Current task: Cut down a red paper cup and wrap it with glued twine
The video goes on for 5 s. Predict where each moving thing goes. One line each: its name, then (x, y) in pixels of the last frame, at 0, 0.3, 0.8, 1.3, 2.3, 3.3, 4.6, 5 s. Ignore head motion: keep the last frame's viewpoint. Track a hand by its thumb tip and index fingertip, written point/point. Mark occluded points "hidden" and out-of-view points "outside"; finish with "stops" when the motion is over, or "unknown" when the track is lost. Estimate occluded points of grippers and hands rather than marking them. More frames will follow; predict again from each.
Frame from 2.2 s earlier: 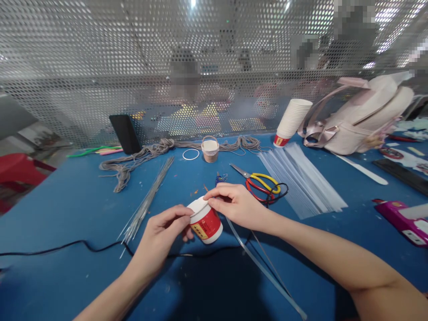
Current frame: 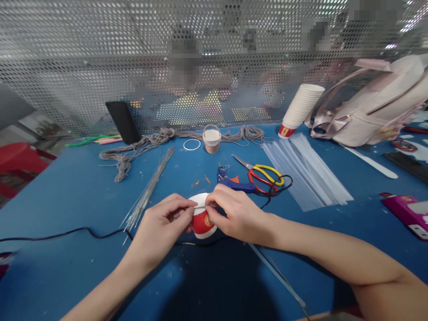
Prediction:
cut-down red paper cup: (202, 217) (203, 216) (202, 208) (200, 199) (200, 195) (197, 194) (196, 192) (196, 191)
blue hot glue gun: (233, 184) (233, 184) (233, 184) (233, 184) (224, 184) (235, 201) (226, 211) (224, 215)
thin grey twine strand: (262, 251) (261, 251) (260, 250) (199, 214) (226, 238) (237, 244) stops
left hand: (196, 208)/(201, 212) (197, 210)/(200, 212) (198, 209)/(198, 215) (196, 206)/(196, 215) (190, 199)/(191, 206) stops
right hand: (209, 207)/(207, 211) (208, 206)/(208, 211) (206, 208)/(209, 213) (204, 223)/(204, 226) (230, 197)/(226, 197) (232, 212)/(230, 209) (227, 219)/(224, 215) (226, 223)/(224, 219)

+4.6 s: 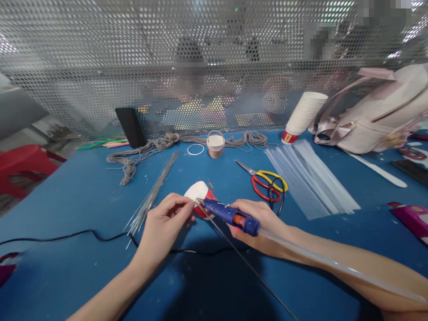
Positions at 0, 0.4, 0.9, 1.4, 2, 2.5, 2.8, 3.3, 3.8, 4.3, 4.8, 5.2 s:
blue hot glue gun: (231, 217) (228, 221) (230, 219) (230, 220) (231, 220) (234, 208) (234, 212) (241, 195) (241, 200) (243, 186) (231, 199) (229, 187)
thin grey twine strand: (241, 254) (241, 255) (241, 255) (241, 255) (241, 255) (240, 254) (240, 254) (234, 249) (233, 250) (232, 250) (229, 246) (236, 250)
right hand: (231, 225)/(228, 221) (230, 230)/(228, 225) (231, 227)/(231, 225) (229, 229)/(229, 225) (229, 228)/(231, 225) (233, 216)/(238, 218) (233, 223)/(236, 223) (236, 205)/(248, 210) (234, 208)/(248, 214) (238, 194)/(244, 200) (243, 207)/(236, 199) (210, 233)/(210, 219)

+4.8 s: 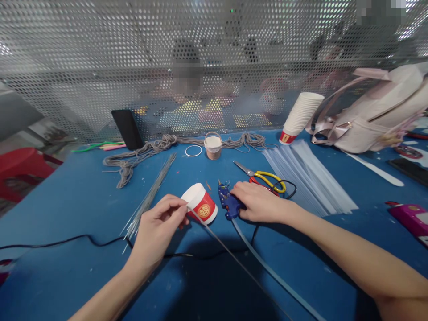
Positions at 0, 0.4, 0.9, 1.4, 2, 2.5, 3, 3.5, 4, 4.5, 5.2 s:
cut-down red paper cup: (199, 203) (200, 201) (208, 211) (211, 216) (212, 216) (212, 216) (213, 219) (216, 222) (215, 225) (213, 215) (216, 213)
blue hot glue gun: (229, 202) (226, 189) stops
thin grey twine strand: (227, 250) (234, 254) (266, 263) (268, 266) (268, 264) (267, 262) (267, 258) (267, 258) (267, 258) (269, 262) (271, 263)
left hand: (187, 206)/(189, 211) (193, 210)/(196, 214) (202, 219)/(206, 223) (205, 222)/(207, 228) (203, 222)/(207, 229) (196, 221)/(206, 226) (201, 222)/(204, 228) (202, 222)/(204, 231) (201, 221)/(202, 231) (200, 219)/(209, 212) (215, 211)/(214, 219)
right hand: (242, 209)/(234, 201) (207, 237)/(208, 222) (214, 216)/(211, 219) (218, 213)/(217, 220) (217, 211)/(217, 218) (219, 209)/(217, 214) (220, 205)/(213, 205) (223, 206)/(212, 206) (222, 208)/(218, 213) (220, 211)/(216, 214) (219, 209)/(213, 208)

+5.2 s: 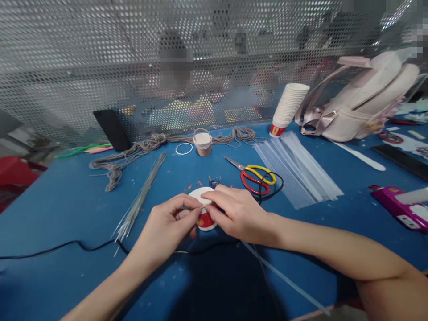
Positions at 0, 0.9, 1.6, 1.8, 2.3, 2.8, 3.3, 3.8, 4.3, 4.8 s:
cut-down red paper cup: (204, 210) (200, 203) (203, 206) (202, 205) (201, 204) (204, 208) (197, 193) (196, 193) (196, 195) (199, 197)
blue hot glue gun: (214, 184) (214, 184) (214, 184) (214, 184) (214, 184) (214, 184) (214, 184) (220, 201) (239, 163) (236, 201)
thin grey twine strand: (258, 253) (255, 249) (255, 249) (256, 249) (241, 249) (237, 250) (218, 245) stops
left hand: (203, 208)/(204, 215) (198, 207)/(197, 212) (202, 208)/(203, 206) (202, 208)/(203, 210) (200, 208)/(201, 213) (200, 207)/(202, 213) (186, 198)/(188, 201) (186, 194)/(186, 196) (185, 194)/(186, 199) (190, 198)/(193, 197)
right hand: (207, 205)/(201, 205) (210, 202)/(211, 209) (212, 200)/(211, 208) (211, 200)/(210, 207) (210, 205)/(209, 211) (208, 207)/(209, 214) (224, 188)/(220, 192) (232, 205)/(215, 190) (235, 175)/(233, 154) (231, 212)/(223, 191)

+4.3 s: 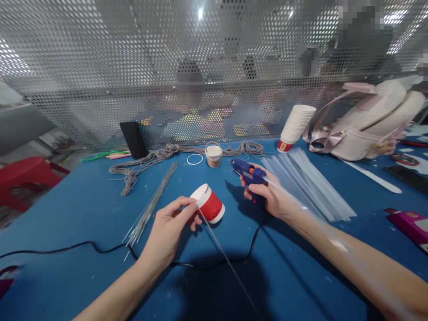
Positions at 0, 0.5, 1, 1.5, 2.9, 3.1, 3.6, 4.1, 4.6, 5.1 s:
cut-down red paper cup: (209, 204) (211, 206) (214, 207) (213, 205) (212, 205) (213, 205) (213, 206) (212, 206) (213, 208) (215, 211)
blue hot glue gun: (250, 176) (247, 212) (256, 225) (245, 238) (242, 239) (241, 242) (242, 241) (243, 242) (250, 233) (253, 230)
thin grey twine strand: (224, 254) (226, 255) (227, 259) (235, 262) (236, 265) (236, 265) (236, 264) (236, 264) (234, 263) (232, 262)
left hand: (199, 203)/(199, 207) (203, 207)/(205, 206) (204, 211)/(206, 208) (210, 212)/(211, 213) (212, 214)/(213, 215) (212, 215)/(213, 215) stops
right hand: (247, 187)/(245, 167) (242, 224)/(235, 202) (250, 235)/(248, 221) (243, 248)/(237, 236) (244, 249)/(239, 239) (243, 250)/(238, 242) (245, 249)/(241, 243) (245, 251)/(243, 245) (247, 240)/(245, 234) (247, 238)/(247, 233)

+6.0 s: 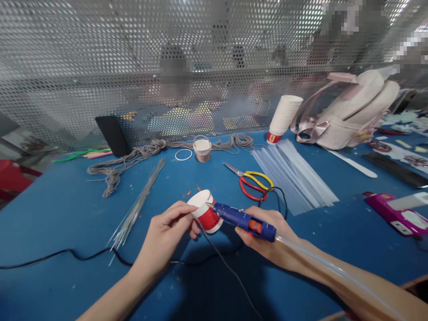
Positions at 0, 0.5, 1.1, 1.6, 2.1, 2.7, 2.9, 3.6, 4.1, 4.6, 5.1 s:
cut-down red paper cup: (206, 211) (206, 212) (206, 213) (206, 212) (206, 212) (203, 208) (199, 205) (200, 203) (200, 204) (203, 210) (205, 211)
blue hot glue gun: (244, 221) (244, 221) (244, 221) (244, 220) (243, 222) (245, 206) (235, 206) (261, 203) stops
thin grey twine strand: (220, 256) (220, 256) (219, 256) (220, 256) (220, 256) (218, 254) (217, 253) (224, 257) (241, 256) (243, 253) (243, 250)
left hand: (196, 213)/(203, 215) (194, 214)/(202, 216) (195, 214)/(202, 215) (194, 215)/(201, 216) (194, 214)/(202, 215) (190, 210)/(196, 210) (187, 207)/(191, 207) (196, 211)/(201, 211) (198, 214)/(204, 215) stops
right hand: (239, 230)/(240, 228) (239, 229)/(241, 228) (239, 228)/(240, 226) (239, 228)/(240, 227) (240, 231)/(239, 228) (244, 215)/(242, 206) (245, 211)/(237, 202) (200, 232)/(206, 230) (205, 215)/(201, 221) (210, 208)/(207, 214) (213, 204)/(210, 208)

